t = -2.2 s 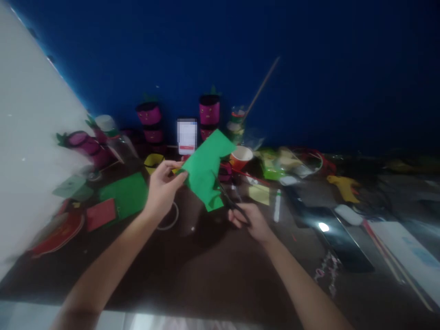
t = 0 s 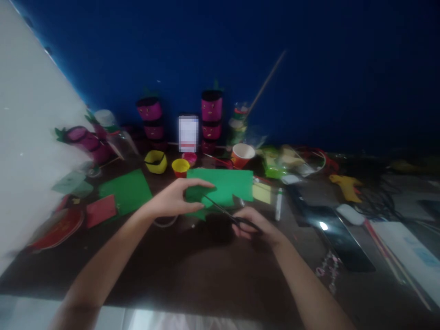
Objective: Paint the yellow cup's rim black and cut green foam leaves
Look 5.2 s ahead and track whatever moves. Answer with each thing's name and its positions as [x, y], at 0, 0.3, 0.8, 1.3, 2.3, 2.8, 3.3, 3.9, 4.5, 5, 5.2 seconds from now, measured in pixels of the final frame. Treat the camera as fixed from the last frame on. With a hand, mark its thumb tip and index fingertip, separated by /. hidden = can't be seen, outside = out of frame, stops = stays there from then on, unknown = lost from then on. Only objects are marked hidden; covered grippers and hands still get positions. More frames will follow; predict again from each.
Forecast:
green foam sheet with cutout: [221, 187] [220, 189] [229, 191] [230, 189] [226, 188] [226, 189] [224, 189] [223, 188] [224, 188] [217, 181] [216, 178]
left hand: [203, 205]/[213, 187] [201, 206]/[212, 189] [206, 198]/[205, 179] [208, 199]/[210, 179] [208, 200]/[210, 179] [207, 201]/[209, 179] [206, 202]/[209, 179] [206, 202]/[209, 179] [204, 189]/[208, 178] [208, 194]/[209, 177] [214, 195]/[212, 177]
right hand: [238, 224]/[238, 235] [238, 224]/[237, 236] [239, 221]/[237, 232] [238, 221]/[234, 232] [236, 221]/[239, 231] [233, 221]/[236, 230] [234, 222]/[236, 228] [233, 222]/[237, 227] [232, 219]/[237, 230] [237, 219]/[234, 230] [241, 217]/[232, 227]

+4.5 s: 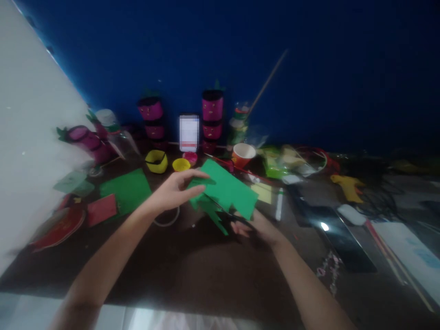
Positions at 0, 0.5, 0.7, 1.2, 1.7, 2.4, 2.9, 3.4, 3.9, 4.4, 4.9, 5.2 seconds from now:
green foam sheet with cutout: [225, 188] [218, 181] [217, 178] [211, 181] [209, 179] [207, 183] [204, 181] stops
left hand: [205, 189]/[209, 178] [209, 193]/[210, 176] [215, 194]/[213, 176] [213, 189]/[208, 172] [210, 190]/[209, 177] [212, 195]/[210, 178] stops
right hand: [233, 218]/[238, 230] [238, 219]/[235, 230] [242, 217]/[232, 227] [243, 218]/[231, 224] [245, 214]/[234, 217] [241, 217]/[232, 221] [237, 217]/[224, 224] [233, 216]/[221, 228] stops

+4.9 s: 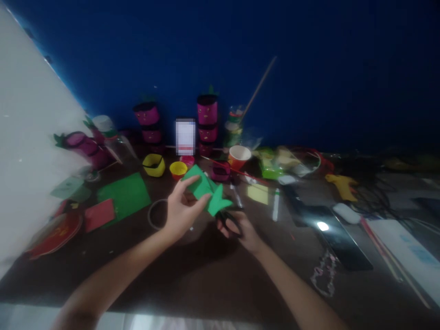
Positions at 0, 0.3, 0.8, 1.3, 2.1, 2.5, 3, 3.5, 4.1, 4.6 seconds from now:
green foam sheet with cutout: [199, 182] [200, 182] [203, 184] [202, 184] [204, 183] [204, 183] [204, 184] [204, 184] [203, 184] [207, 200]
left hand: [209, 196]/[200, 177] [209, 195]/[200, 176] [211, 198]/[204, 178] [212, 198]/[204, 178] [210, 197]/[205, 174] [210, 198]/[205, 175] [210, 198]/[205, 175] [209, 198]/[205, 173] [205, 201]/[206, 173] [201, 216]/[212, 191]
right hand: [226, 220]/[219, 229] [226, 218]/[220, 229] [229, 219]/[219, 227] [230, 218]/[220, 228] [230, 215]/[224, 229] [230, 216]/[223, 230] [228, 217]/[224, 230] [229, 215]/[224, 228] [229, 218]/[225, 229] [229, 225]/[234, 238]

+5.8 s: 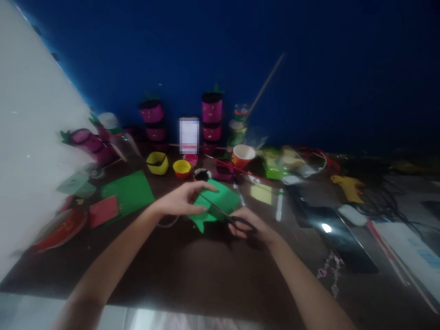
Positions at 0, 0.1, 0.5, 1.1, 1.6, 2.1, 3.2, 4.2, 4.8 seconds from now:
green foam sheet with cutout: [220, 200] [220, 200] [220, 201] [218, 207] [218, 208] stops
left hand: [209, 210]/[218, 191] [208, 210]/[218, 191] [208, 213]/[219, 192] [208, 219]/[221, 198] [207, 219]/[220, 200] [207, 220]/[221, 201] [206, 221]/[221, 202] stops
right hand: [235, 222]/[233, 235] [234, 222]/[234, 236] [236, 223]/[233, 237] [237, 227]/[233, 241] [234, 228]/[233, 242] [234, 228]/[233, 242] [235, 230]/[235, 244] [230, 230]/[238, 242] [231, 231]/[239, 242]

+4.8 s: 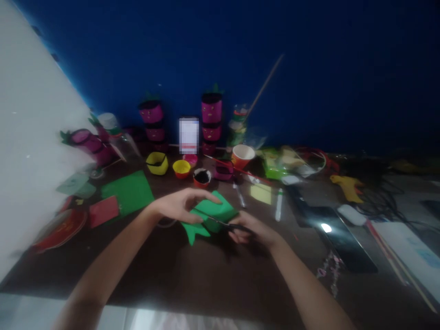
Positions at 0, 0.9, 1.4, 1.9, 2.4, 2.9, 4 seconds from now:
black-handled scissors: [228, 225] [229, 226] [229, 226] [229, 226] [230, 226] [256, 212] [239, 209]
green foam sheet with cutout: [217, 211] [217, 211] [217, 211] [218, 210] [219, 209] [218, 199] [216, 236]
small green foam leaf: hidden hidden hidden hidden hidden [195, 220] [190, 192]
left hand: [204, 224]/[221, 203] [203, 223]/[220, 203] [203, 223]/[220, 203] [203, 225]/[221, 202] [203, 225]/[221, 200] [202, 210]/[214, 184] [184, 187]/[179, 183]
right hand: [230, 230]/[238, 241] [230, 231]/[238, 241] [230, 231]/[237, 239] [229, 229]/[240, 240] [229, 229]/[241, 240] [260, 212]/[248, 214] [230, 233]/[227, 218]

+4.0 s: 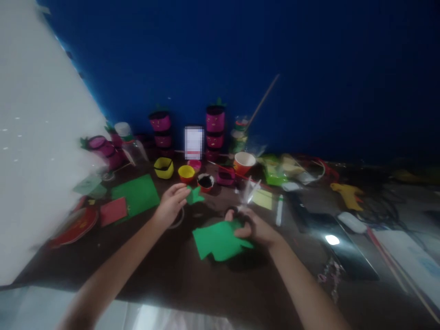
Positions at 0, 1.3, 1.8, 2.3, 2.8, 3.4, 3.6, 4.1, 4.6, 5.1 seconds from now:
black-handled scissors: [239, 212] [228, 210] [229, 211] [231, 208] [214, 221] [214, 220] [214, 220] [214, 220] [214, 220] [225, 211]
small green foam leaf: [195, 195] [205, 203] [209, 214] [209, 217] [203, 211] [203, 216] [203, 216] [202, 216] [201, 216] [197, 203]
left hand: [189, 190]/[184, 187] [197, 202]/[195, 204] [206, 213]/[204, 208] [205, 212]/[203, 213] [197, 203]/[193, 205] [200, 206]/[200, 207] [200, 206]/[201, 208] [200, 206]/[200, 209] [199, 206]/[199, 209] [192, 199]/[193, 202]
right hand: [231, 233]/[228, 220] [214, 215]/[221, 212] [214, 217]/[220, 212] [218, 209]/[223, 211] [211, 221]/[214, 232] [209, 221]/[215, 230] [209, 221]/[216, 231] [209, 221]/[218, 231] [208, 222]/[216, 233] [225, 217]/[226, 215]

